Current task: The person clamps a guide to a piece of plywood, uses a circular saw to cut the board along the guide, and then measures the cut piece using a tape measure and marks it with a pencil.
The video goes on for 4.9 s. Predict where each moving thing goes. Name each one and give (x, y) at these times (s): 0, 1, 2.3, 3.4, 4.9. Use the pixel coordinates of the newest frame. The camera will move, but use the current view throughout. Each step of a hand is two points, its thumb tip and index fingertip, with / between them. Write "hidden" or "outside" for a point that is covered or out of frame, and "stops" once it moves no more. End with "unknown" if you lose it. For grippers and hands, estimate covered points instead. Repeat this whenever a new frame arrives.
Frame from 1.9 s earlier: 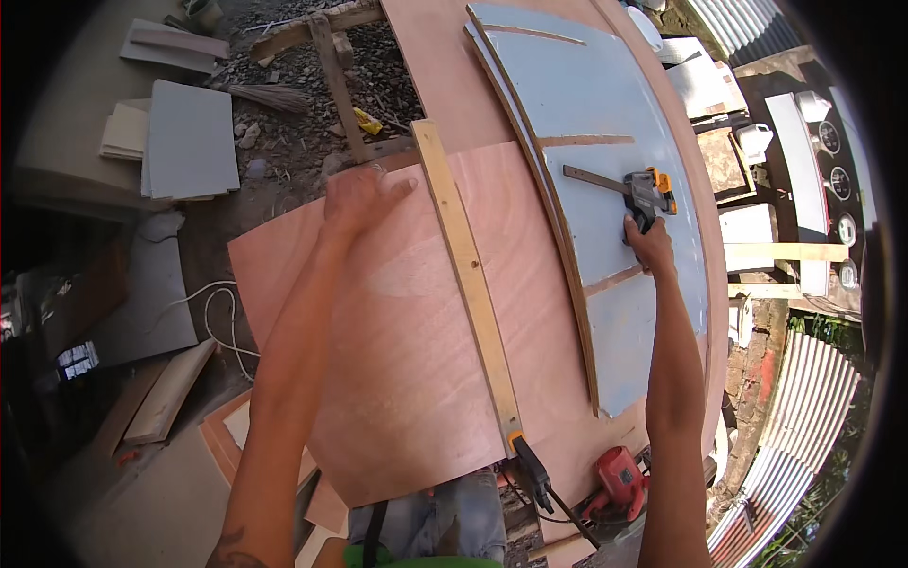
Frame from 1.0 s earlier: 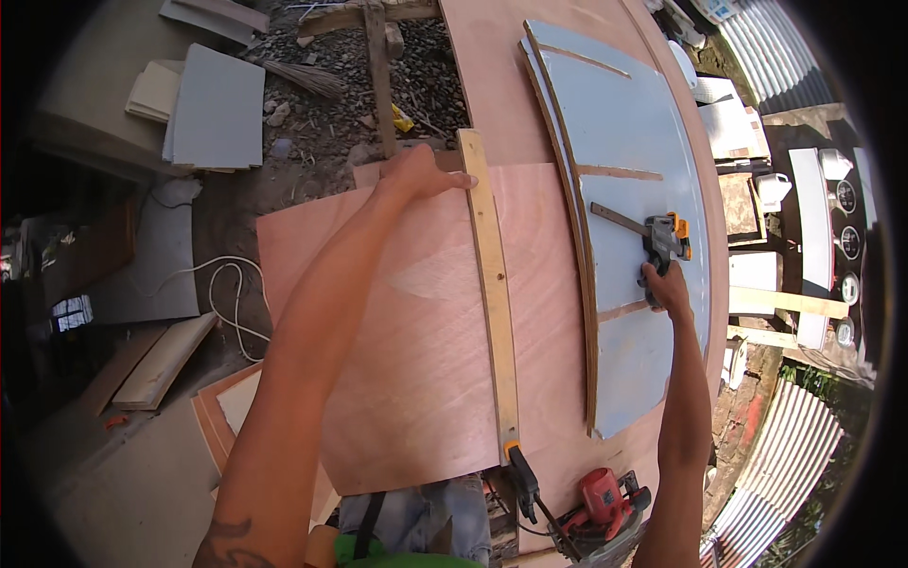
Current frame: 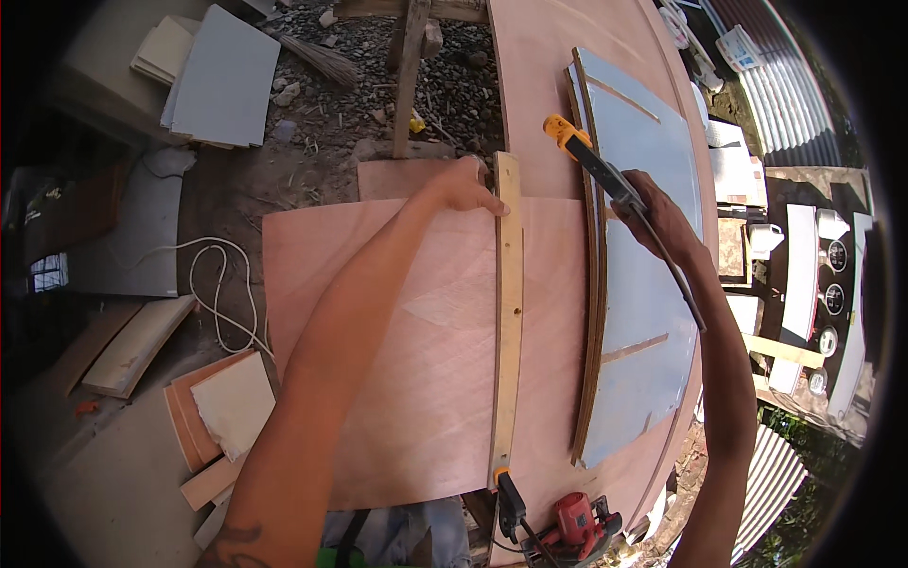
black and orange bar clamp: (607, 177) (563, 142) (551, 166) (548, 202) (537, 193)
left hand: (505, 214)/(483, 176) (505, 220)/(479, 145) (490, 228)/(474, 194) (499, 227)/(492, 215) (485, 228)/(481, 217)
right hand: (619, 207)/(620, 181) (587, 124)/(545, 111) (557, 134)/(537, 135) (576, 189)/(531, 177) (534, 107)/(533, 124)

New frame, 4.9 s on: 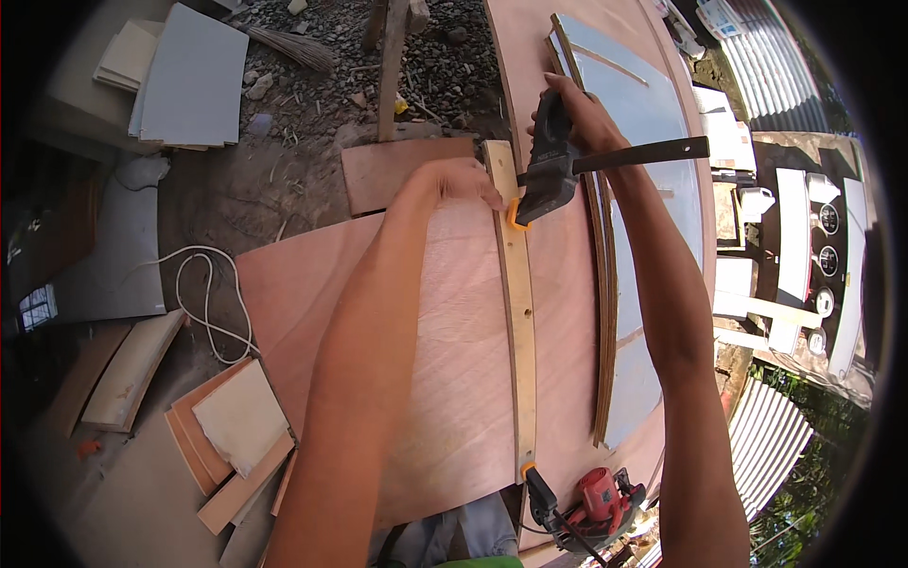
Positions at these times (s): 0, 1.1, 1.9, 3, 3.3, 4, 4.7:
black and orange bar clamp: (553, 170) (557, 169) (545, 167) (547, 163) (540, 166) (519, 187) (557, 169)
left hand: (500, 209)/(493, 198) (503, 208)/(501, 197) (500, 210)/(497, 200) (505, 209)/(483, 184) (499, 214)/(486, 197) (487, 195)/(489, 187) (482, 203)/(463, 176)
right hand: (547, 80)/(544, 97) (542, 73)/(539, 102) (543, 65)/(530, 100) (533, 72)/(530, 98) (531, 72)/(526, 98) (510, 65)/(513, 88) (625, 164)/(619, 159)

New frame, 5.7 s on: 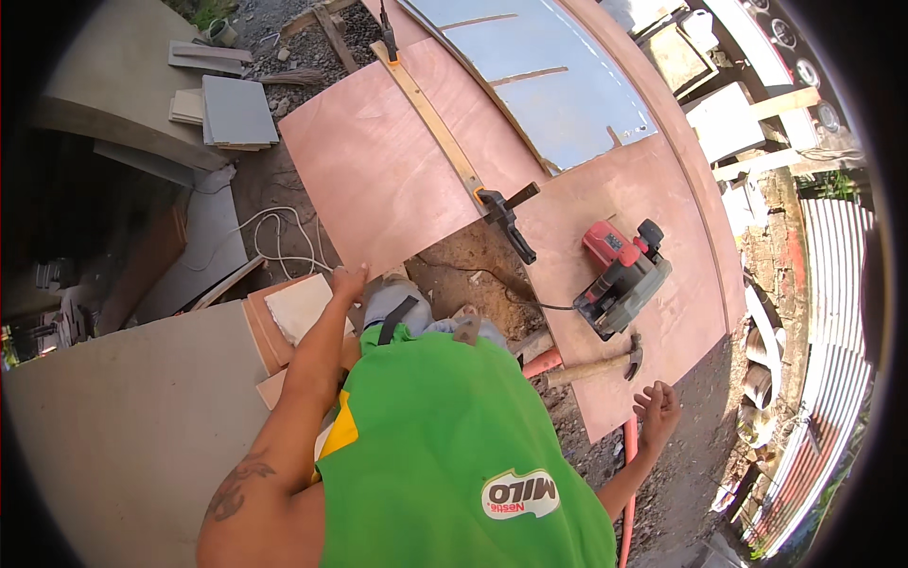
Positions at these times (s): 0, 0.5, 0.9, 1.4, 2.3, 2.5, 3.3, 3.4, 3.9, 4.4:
red circular saw: (621, 274) (621, 274) (631, 275) (619, 265) (553, 368) (497, 351) (473, 280) stops
left hand: (366, 262)/(357, 269) (352, 315)/(334, 311) (312, 407)/(307, 407) (315, 412)/(313, 415) (344, 348)/(333, 347) (350, 285)/(331, 281) (347, 220)/(327, 229) (350, 218)/(328, 228) (339, 204)/(325, 223) (342, 202)/(322, 223)
right hand: (659, 385)/(655, 384) (588, 319)/(598, 314) (599, 268)/(628, 275) (605, 245)/(609, 251) (564, 401)/(563, 394) (510, 396)/(511, 382) (476, 323)/(478, 309) stops

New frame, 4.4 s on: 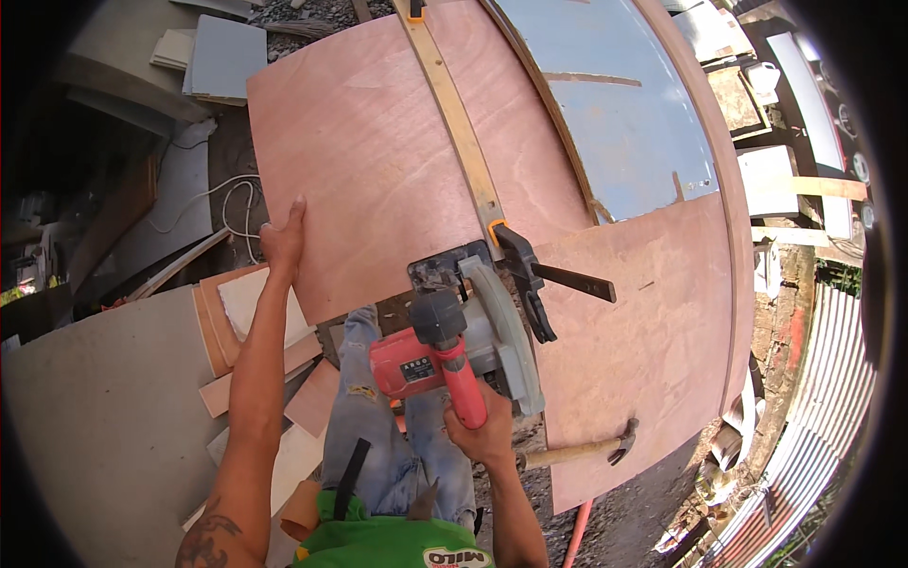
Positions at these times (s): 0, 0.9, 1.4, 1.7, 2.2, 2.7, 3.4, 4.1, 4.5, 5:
red circular saw: (454, 344) (451, 337) (447, 330) (447, 328) (443, 319) (441, 308) (437, 291) (432, 278) (429, 271) (427, 266)
right hand: (450, 406)/(456, 395) (440, 406)/(451, 389) (438, 397)/(447, 379) (437, 392)/(444, 376) (431, 387)/(443, 372) unknown

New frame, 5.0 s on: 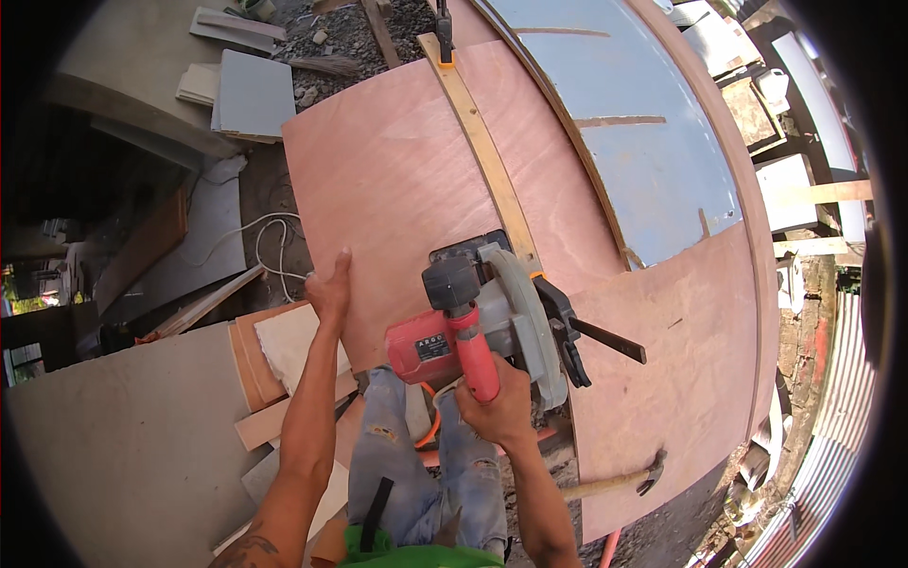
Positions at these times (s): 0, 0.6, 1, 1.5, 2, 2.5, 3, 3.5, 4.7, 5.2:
red circular saw: (472, 321) (471, 315) (469, 308) (465, 295) (456, 269) (438, 222) (426, 180) (409, 138) (392, 102) (386, 91)
pinkish plywood panel: (389, 203) (389, 200) (388, 198) (388, 197) (383, 201) (374, 199) (370, 204) (372, 223) stops
left hand: (346, 252)/(329, 267) (347, 249)/(327, 268) (346, 251)/(329, 267) (347, 253)/(330, 271) (349, 252)/(331, 272) (348, 258)/(331, 273) (352, 258)/(334, 277) (356, 261)/(342, 279) (362, 262)/(349, 284) (366, 267)/(354, 294)
right hand: (464, 381)/(473, 373) (460, 376)/(470, 366) (457, 368)/(467, 357) (452, 355)/(462, 343) (445, 325)/(453, 311) (428, 276)/(438, 264) (411, 222)/(424, 214) (397, 169)/(408, 163) (390, 121)/(399, 125) (383, 108)/(394, 111)

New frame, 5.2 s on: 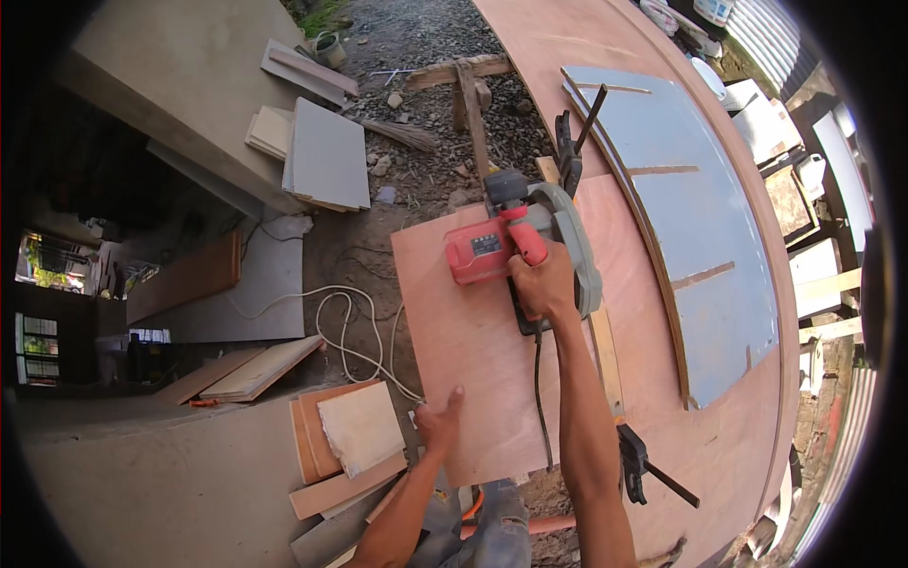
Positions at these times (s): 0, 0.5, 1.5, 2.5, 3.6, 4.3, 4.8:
red circular saw: (519, 239) (513, 222) (514, 327) (690, 554) (723, 481) (728, 562) (728, 562)
pinkish plywood panel: (474, 345) (477, 346) (348, 391) (367, 416) (418, 398) (472, 398) (552, 485)
left hand: (461, 390)/(440, 406) (464, 391)/(443, 408) (315, 397)/(303, 405) (315, 409)/(309, 409) (346, 459)/(391, 432) (408, 433)/(432, 437) (462, 475)/(487, 474)
right hand: (517, 260)/(524, 262) (515, 238)/(521, 243) (471, 353)/(482, 337) (691, 545)/(685, 543) (704, 488)/(715, 496) (577, 542)/(568, 523) outside/(544, 560)

